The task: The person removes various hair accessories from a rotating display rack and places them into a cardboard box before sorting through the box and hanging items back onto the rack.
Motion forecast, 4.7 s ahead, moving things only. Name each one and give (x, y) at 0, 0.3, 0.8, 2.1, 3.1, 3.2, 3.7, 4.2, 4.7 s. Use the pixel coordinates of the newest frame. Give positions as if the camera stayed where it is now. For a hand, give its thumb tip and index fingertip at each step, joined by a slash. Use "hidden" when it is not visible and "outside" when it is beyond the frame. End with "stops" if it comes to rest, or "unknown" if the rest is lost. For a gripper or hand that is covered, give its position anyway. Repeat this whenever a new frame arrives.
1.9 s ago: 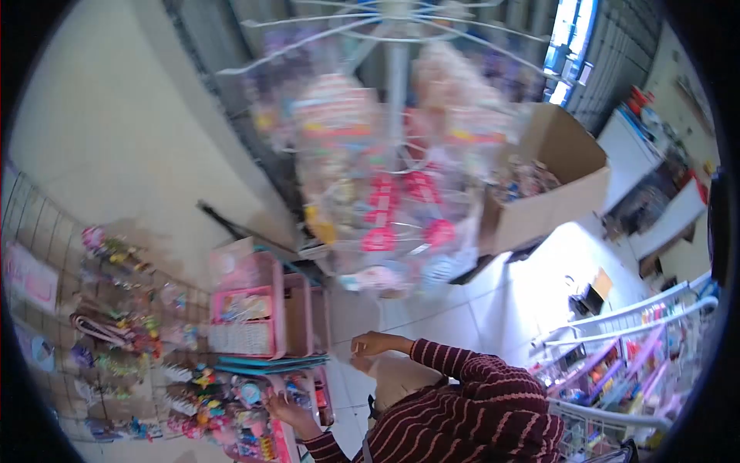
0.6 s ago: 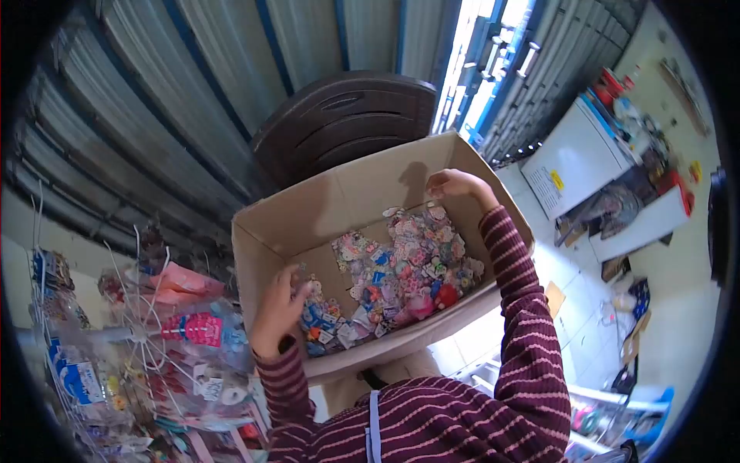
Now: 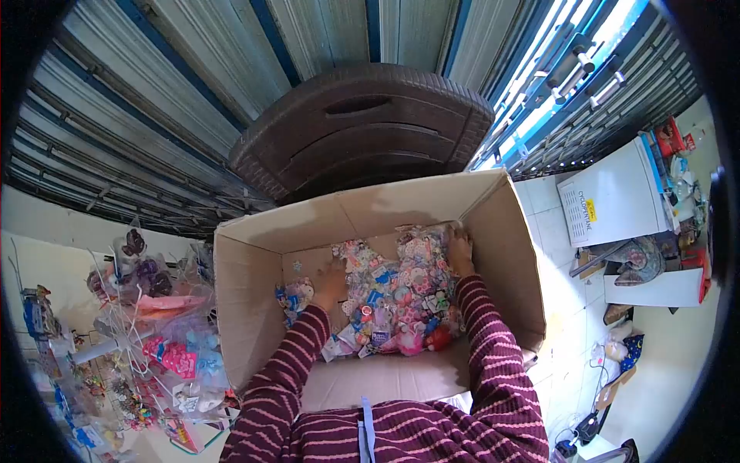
polka-dot hair clip packet: hidden (437, 243) (387, 236) (194, 447) outside outside (104, 452) (112, 455) (112, 455)
polka-dot packet of colorful clips: hidden (349, 250) (346, 256) outside outside outside outside outside outside
left hand: (343, 283)/(343, 261) (357, 272)/(360, 251) (355, 271)/(351, 270) outside outside outside outside outside outside
right hand: (450, 247)/(449, 228) (440, 246)/(444, 240) (388, 239)/(387, 226) outside/(164, 441) unknown

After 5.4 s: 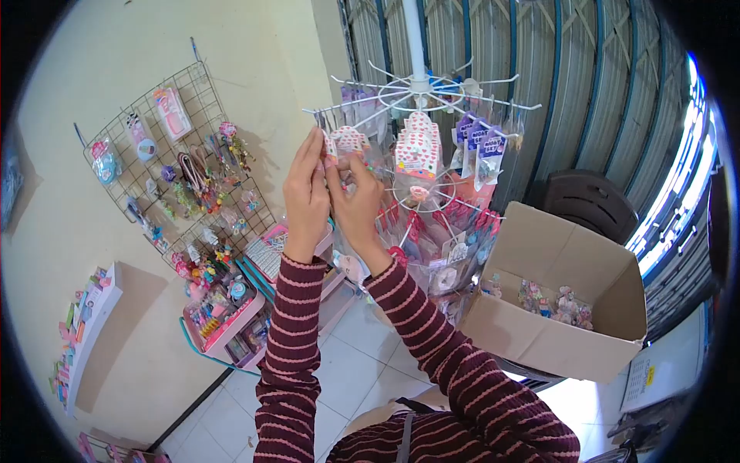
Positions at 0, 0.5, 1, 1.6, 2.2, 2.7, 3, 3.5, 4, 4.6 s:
polka-dot packet of colorful clips: (332, 156) (377, 150) hidden hidden hidden hidden hidden hidden (415, 128) (415, 128)
blue-card packet of colorful hair ties: hidden hidden hidden hidden (485, 311) (531, 251) (525, 263) (503, 283) (435, 291) (401, 312)
purple Night Sky hair clip packet: hidden hidden hidden hidden hidden hidden (517, 285) (565, 193) (525, 203) (504, 171)
left hand: (317, 165)/(320, 132) (357, 164)/(362, 131) (416, 289)/(401, 277) (537, 236)/(529, 238) (492, 327)/(486, 318) (536, 262)/(524, 265) (526, 267)/(527, 266) (498, 298)/(513, 288) (421, 301)/(449, 296) (380, 321)/(412, 305)
right hand: (332, 166)/(337, 172) (369, 186)/(373, 172) (564, 319)/(556, 300) (578, 277)/(570, 270) (503, 322)/(501, 322) (499, 318)/(503, 315) (509, 298)/(509, 295) (571, 240)/(567, 222) (538, 187)/(540, 142) (515, 145)/(523, 134)

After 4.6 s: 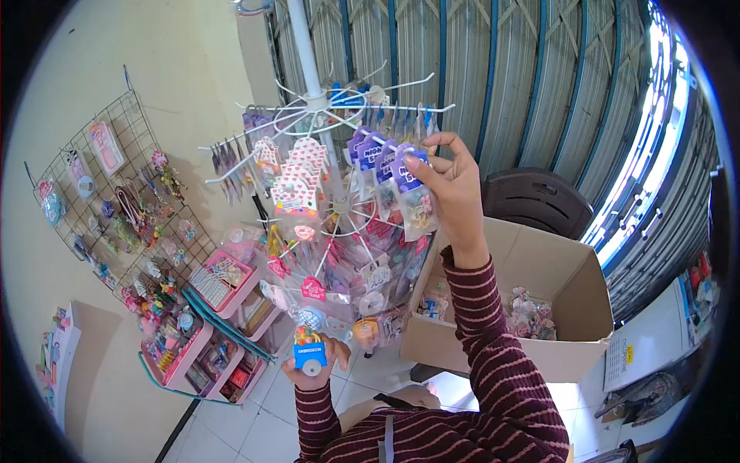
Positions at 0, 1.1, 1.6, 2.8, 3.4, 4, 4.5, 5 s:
blue-card packet of colorful hair ties: (309, 351) (355, 333) (447, 300) (367, 264) (370, 200) (381, 175) (361, 162) (346, 158)
purple Night Sky hair clip packet: (413, 189) (229, 208) (229, 208) hidden hidden hidden hidden hidden
left hand: (288, 362)/(320, 343) (350, 367)/(304, 308) (425, 222)/(342, 159) (229, 215)/(230, 169) (240, 199)/(246, 160) (249, 200)/(254, 161) (246, 203)/(253, 161) (428, 294)/(443, 267)
right hand: (412, 162)/(425, 146) (362, 335)/(369, 326) (459, 297)/(464, 295) (379, 259)/(368, 252) (378, 192)/(372, 195) (385, 191)/(376, 172) (371, 198)/(362, 171) (498, 272)/(485, 261)

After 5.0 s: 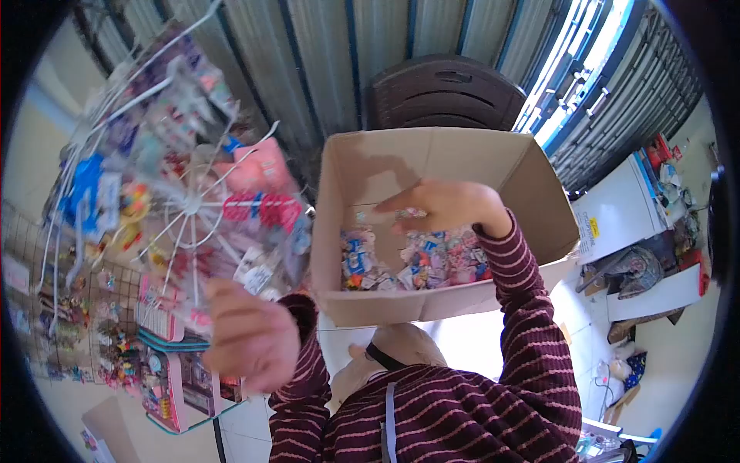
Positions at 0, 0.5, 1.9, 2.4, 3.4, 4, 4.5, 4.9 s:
white rotating display rack: (133, 185) (133, 185) (133, 185) (133, 185) (133, 185) (133, 185) (112, 170) (99, 189)
pink packet of green star clips: hidden hidden (445, 152) (426, 125) (201, 359) (100, 434) hidden hidden
purple Night Sky packet of yellow star clips: hidden hidden hidden (414, 189) outside outside (165, 441) (159, 441)
left hand: (250, 397)/(262, 338) (398, 207)/(396, 204) (403, 237)/(400, 232) (416, 182)/(418, 175) outside outside (172, 452)/(163, 439) (168, 451)/(163, 442)
right hand: (400, 235)/(379, 218) (423, 213)/(421, 206) (451, 151)/(451, 148) (431, 123)/(432, 117) (209, 354)/(209, 333) (89, 422)/(81, 414) unknown

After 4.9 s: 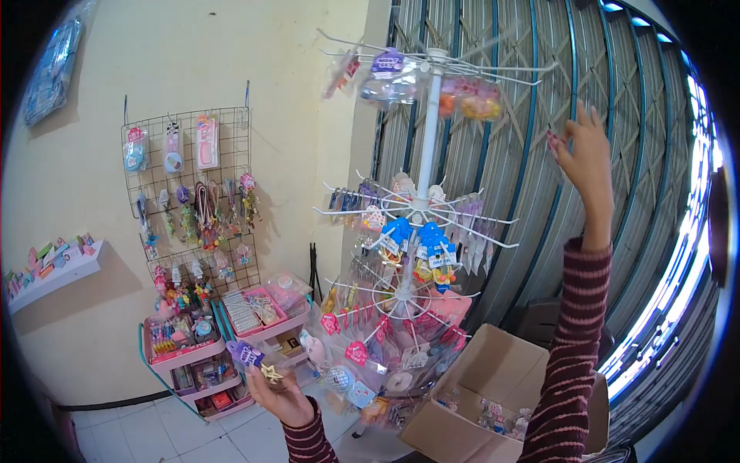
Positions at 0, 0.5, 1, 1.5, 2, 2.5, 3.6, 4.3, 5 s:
pink packet of green star clips: (553, 141) (514, 70) (528, 80) (539, 83) (475, 82) hidden hidden hidden hidden
purple Night Sky packet of yellow star clips: (257, 362) (264, 368) (277, 367) outside (530, 23) (542, 74) (549, 79) (494, 82) hidden
left hand: (251, 373)/(257, 366) (255, 375)/(265, 370) (264, 376)/(274, 364) outside (535, 4)/(517, 15) (543, 53)/(525, 67) (553, 65)/(538, 74) (493, 69)/(477, 81) (522, 343)/(516, 344)
right hand: (561, 139)/(570, 139) (534, 34)/(522, 45) (547, 67)/(541, 63) (551, 69)/(546, 67) (491, 72)/(485, 83) (479, 77)/(472, 76) (492, 89)/(482, 87) (497, 124)/(490, 118) (541, 365)/(535, 362)

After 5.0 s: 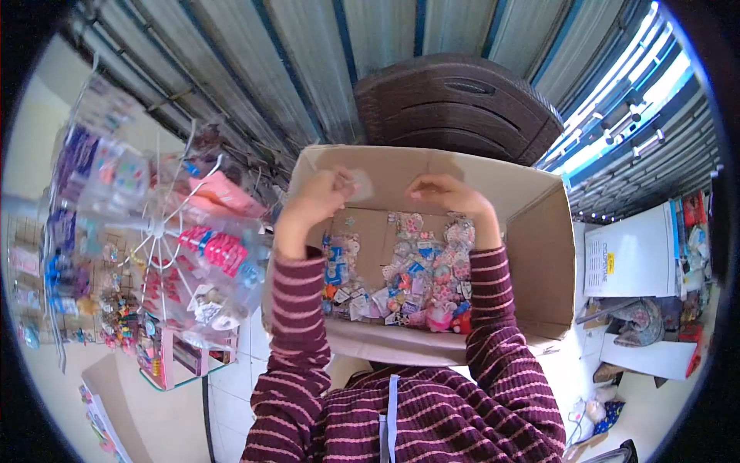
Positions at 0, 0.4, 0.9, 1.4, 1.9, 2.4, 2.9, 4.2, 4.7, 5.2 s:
purple packet of blue hair ties: hidden hidden (398, 251) (404, 198) (272, 321) (172, 382) (70, 371) (73, 351) (77, 389) (141, 413)
pink dotted hair accessory packet: hidden hidden hidden hidden (408, 227) (353, 255) (211, 373) (87, 294) (77, 277) hidden
left hand: (353, 187)/(350, 186) (369, 250)/(366, 242) (403, 257)/(397, 242) (393, 200)/(388, 194) (264, 333)/(257, 318) (173, 390)/(168, 385) (77, 384)/(62, 362) (74, 363)/(61, 344) (79, 401)/(63, 376) (144, 405)/(142, 423)
right hand: (418, 204)/(408, 198) (421, 231)/(426, 220) (412, 229)/(423, 219) (425, 225)/(430, 216) (417, 227)/(421, 220) (342, 250)/(350, 253) (197, 374)/(211, 355) (73, 287)/(59, 261) (71, 273)/(61, 249) (148, 425)/(132, 396)

